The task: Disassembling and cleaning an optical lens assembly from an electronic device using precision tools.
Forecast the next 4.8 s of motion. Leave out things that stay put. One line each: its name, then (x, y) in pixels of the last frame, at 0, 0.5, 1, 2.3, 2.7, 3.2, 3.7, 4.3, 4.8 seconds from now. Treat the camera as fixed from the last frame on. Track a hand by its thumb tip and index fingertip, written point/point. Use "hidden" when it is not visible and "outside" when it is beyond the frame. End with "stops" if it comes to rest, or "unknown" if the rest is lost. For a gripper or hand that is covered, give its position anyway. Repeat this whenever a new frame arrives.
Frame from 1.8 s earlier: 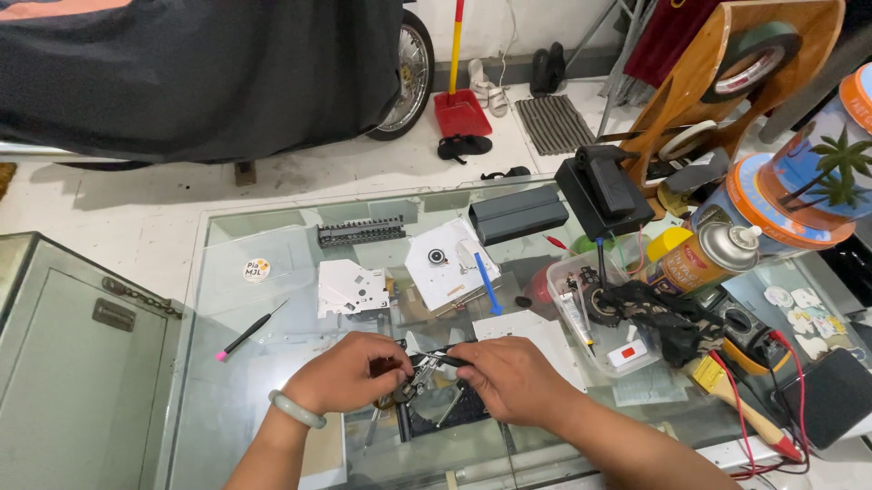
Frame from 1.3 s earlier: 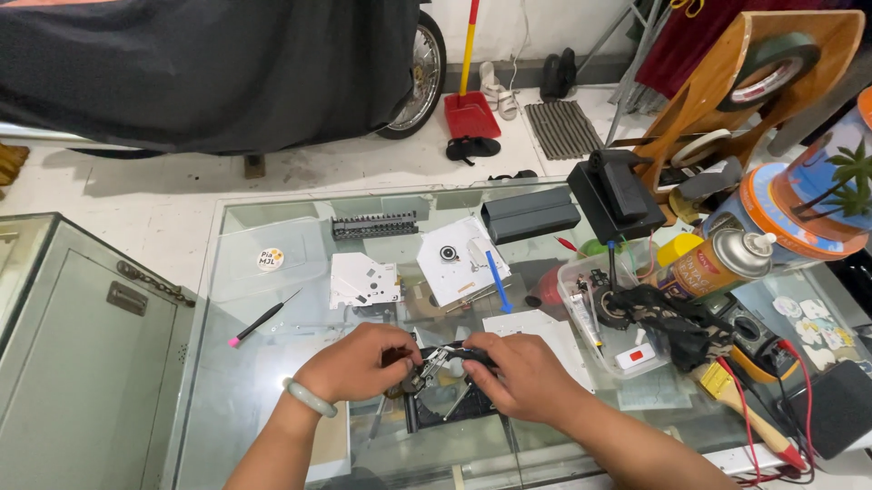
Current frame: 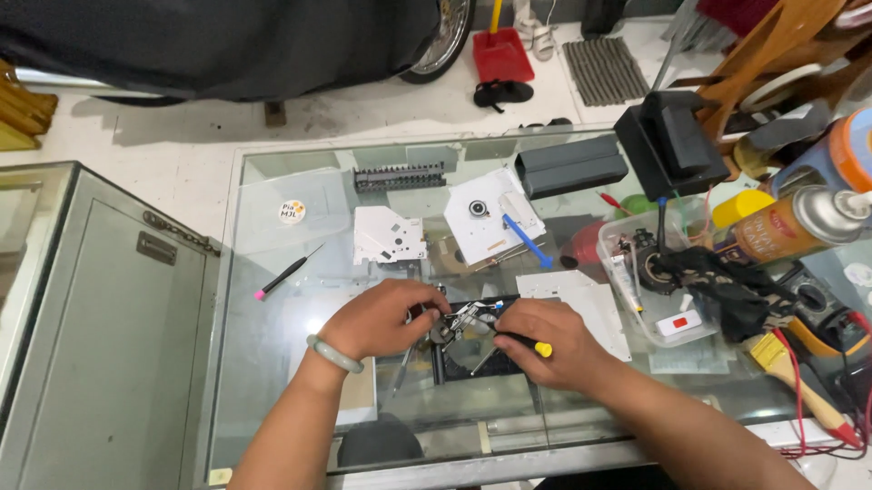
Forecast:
black screwdriver with yellow cap: (518, 339) (507, 342) (500, 344) (492, 328) (487, 339) (483, 338) (485, 342) (485, 351) (486, 352)
left hand: (438, 313)/(447, 310) (434, 318)/(445, 311) (434, 327)/(443, 313) (427, 329)/(435, 322) (427, 322)/(436, 319) (429, 322)/(438, 319) (430, 319)/(441, 318) (441, 332)/(449, 336) (441, 330)/(449, 336)
right hand: (496, 339)/(494, 328) (486, 345)/(479, 335) (483, 346)/(476, 336) (499, 336)/(491, 321) (485, 345)/(483, 334) (481, 346)/(480, 334) (480, 351)/(482, 337) (487, 360)/(496, 360) (484, 359)/(489, 360)

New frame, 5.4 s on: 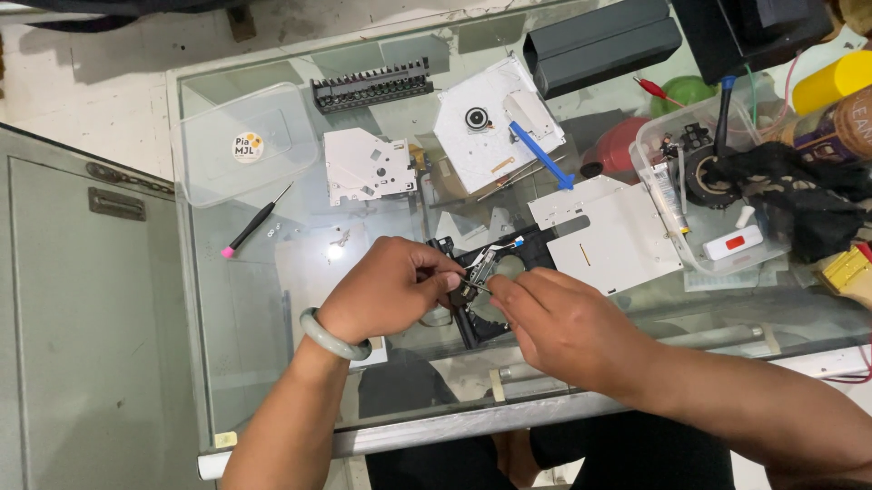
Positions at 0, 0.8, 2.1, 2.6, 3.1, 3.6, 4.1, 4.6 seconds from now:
black screwdriver with yellow cap: (496, 294) (501, 294) (510, 285) (515, 285) (533, 220) (530, 256) (521, 260) (582, 197)
left hand: (454, 279)/(462, 281) (457, 276)/(467, 279) (454, 274)/(462, 275) (454, 281)/(460, 284) (452, 268)/(458, 257) (440, 257)/(445, 250) (442, 259)/(445, 251) (470, 307)/(479, 299)
right hand: (501, 300)/(483, 288) (500, 300)/(491, 284) (489, 285)/(489, 275) (508, 288)/(489, 278) (528, 225)/(517, 209) (525, 256)/(514, 246) (522, 252)/(506, 256) (568, 243)/(545, 196)

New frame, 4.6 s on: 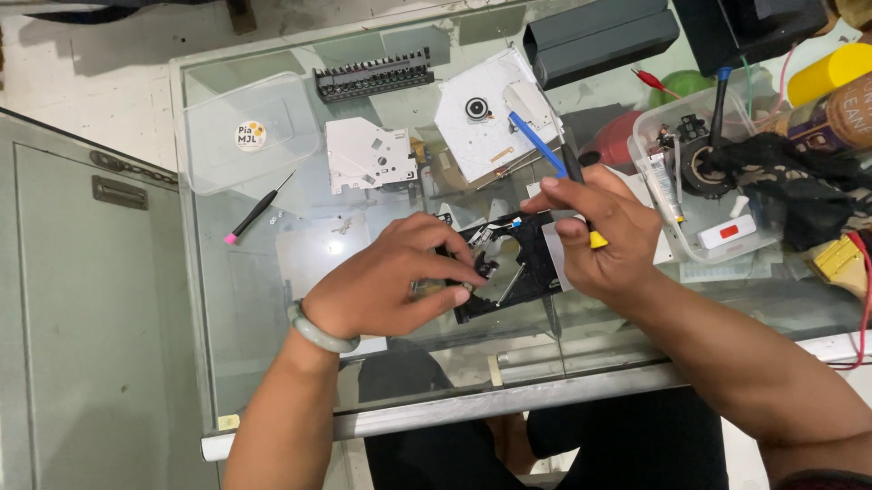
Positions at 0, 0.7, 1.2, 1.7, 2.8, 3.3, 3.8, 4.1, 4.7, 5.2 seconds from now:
optical drive with black tray and metal base: (525, 259) (527, 261) (548, 220) (529, 246) (529, 253) (536, 254) (534, 254) (535, 254) (541, 255) (538, 263)
black screwdriver with yellow cap: (578, 184) (549, 174) (703, 241) (567, 220) (519, 233) (520, 234) (512, 242) (509, 243) (487, 242) (488, 249)
left hand: (468, 292)/(476, 285) (465, 327)/(482, 267) (453, 263)/(468, 238) (428, 242)/(453, 203) (463, 264)/(467, 244) (465, 274)/(469, 250) (462, 263)/(473, 247) (464, 255)/(479, 246) (457, 241)/(483, 220) (489, 241)/(511, 240)
right hand: (564, 228)/(541, 183) (534, 202)/(519, 191) (642, 275)/(635, 243) (561, 239)/(565, 221) (510, 228)/(502, 234) (512, 230)/(509, 239) (505, 236)/(500, 243) (498, 239)/(494, 244) (480, 243)/(489, 256) (490, 236)/(491, 256)

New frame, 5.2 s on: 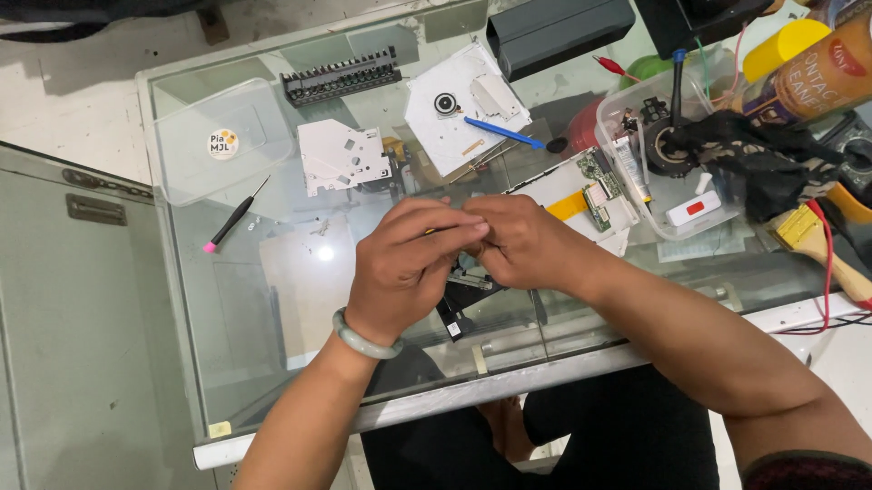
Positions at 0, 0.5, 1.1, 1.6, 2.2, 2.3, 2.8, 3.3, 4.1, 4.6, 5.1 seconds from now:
black screwdriver with yellow cap: (463, 241) (473, 233) (474, 236) (478, 229) (477, 228) (476, 230) (483, 232) (477, 228) (533, 155) (535, 194) (535, 173)
left hand: (461, 232)/(482, 230) (465, 215)/(456, 217) (471, 226)/(481, 230) (491, 218)/(482, 217) (481, 214)/(469, 213) (493, 223)/(479, 214) (477, 232)/(483, 226) (485, 235)/(481, 223) (424, 219)/(446, 194) (452, 260)/(434, 221) (446, 243)/(445, 222)
right hand: (467, 229)/(470, 249) (449, 246)/(465, 230) (475, 238)/(482, 252) (467, 227)/(484, 245) (455, 227)/(484, 243) (467, 229)/(482, 243) (453, 252)/(479, 237) (474, 227)/(483, 244) (511, 166)/(506, 157) (521, 179)/(491, 161) (574, 154)/(503, 154)

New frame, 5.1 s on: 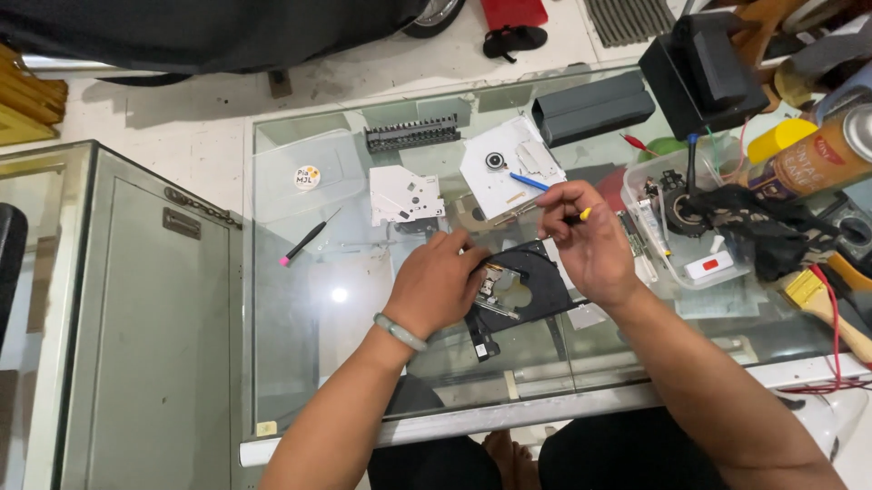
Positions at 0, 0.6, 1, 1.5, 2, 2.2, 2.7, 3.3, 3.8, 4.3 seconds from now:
black screwdriver with yellow cap: (572, 218) (548, 223) (572, 256) (540, 228) (562, 222) stops
black screwdriver with pink cap: (309, 237) (309, 237) (307, 233) (330, 189) (499, 266) (536, 242) (517, 242) (517, 244) (518, 249) (521, 254)
left hand: (483, 277)/(483, 259) (453, 249)/(466, 236) (320, 235)/(306, 227) (329, 189)/(321, 187) (476, 240)/(466, 229) (489, 257)/(491, 248) (505, 271)/(510, 254) (503, 270)/(512, 258) (502, 273)/(509, 263) (505, 274)/(504, 280)
right hand: (606, 205)/(543, 202) (567, 204)/(535, 221) (549, 190)/(545, 188) (522, 223)/(513, 226) (504, 283)/(485, 272) (520, 252)/(515, 253) (506, 248)/(506, 253) (505, 252)/(504, 254) (505, 254)/(504, 261) (506, 260)/(506, 273)

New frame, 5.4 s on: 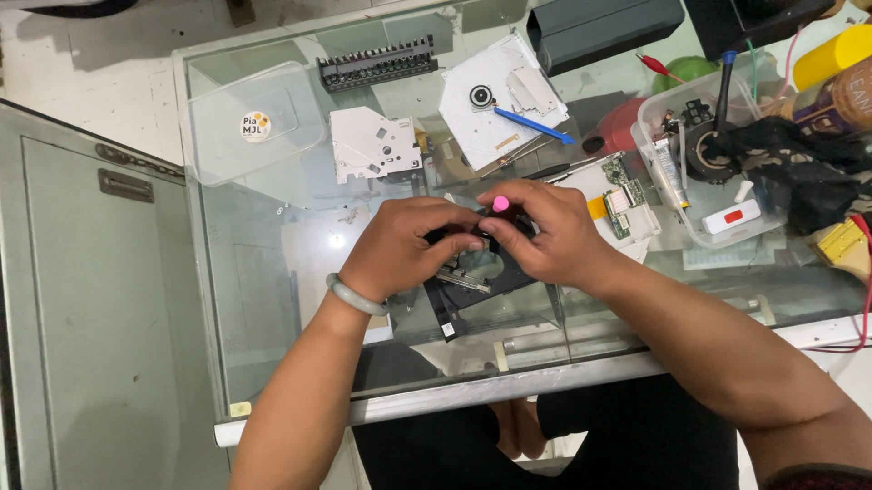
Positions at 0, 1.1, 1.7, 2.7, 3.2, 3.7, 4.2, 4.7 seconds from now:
black screwdriver with pink cap: (492, 214) (492, 216) (490, 220) (465, 247) stops
left hand: (481, 241)/(485, 222) (478, 239)/(487, 222) (477, 241)/(486, 224) (468, 245)/(474, 249) (479, 238)/(477, 236) (479, 238)/(471, 238) (485, 247)/(461, 241) (477, 242)/(476, 253)
right hand: (486, 219)/(484, 199) (483, 220)/(485, 211) (483, 224)/(483, 216) (461, 241)/(449, 216) (470, 233)/(450, 210) (475, 235)/(452, 214) (476, 245)/(451, 228) (479, 239)/(454, 217)

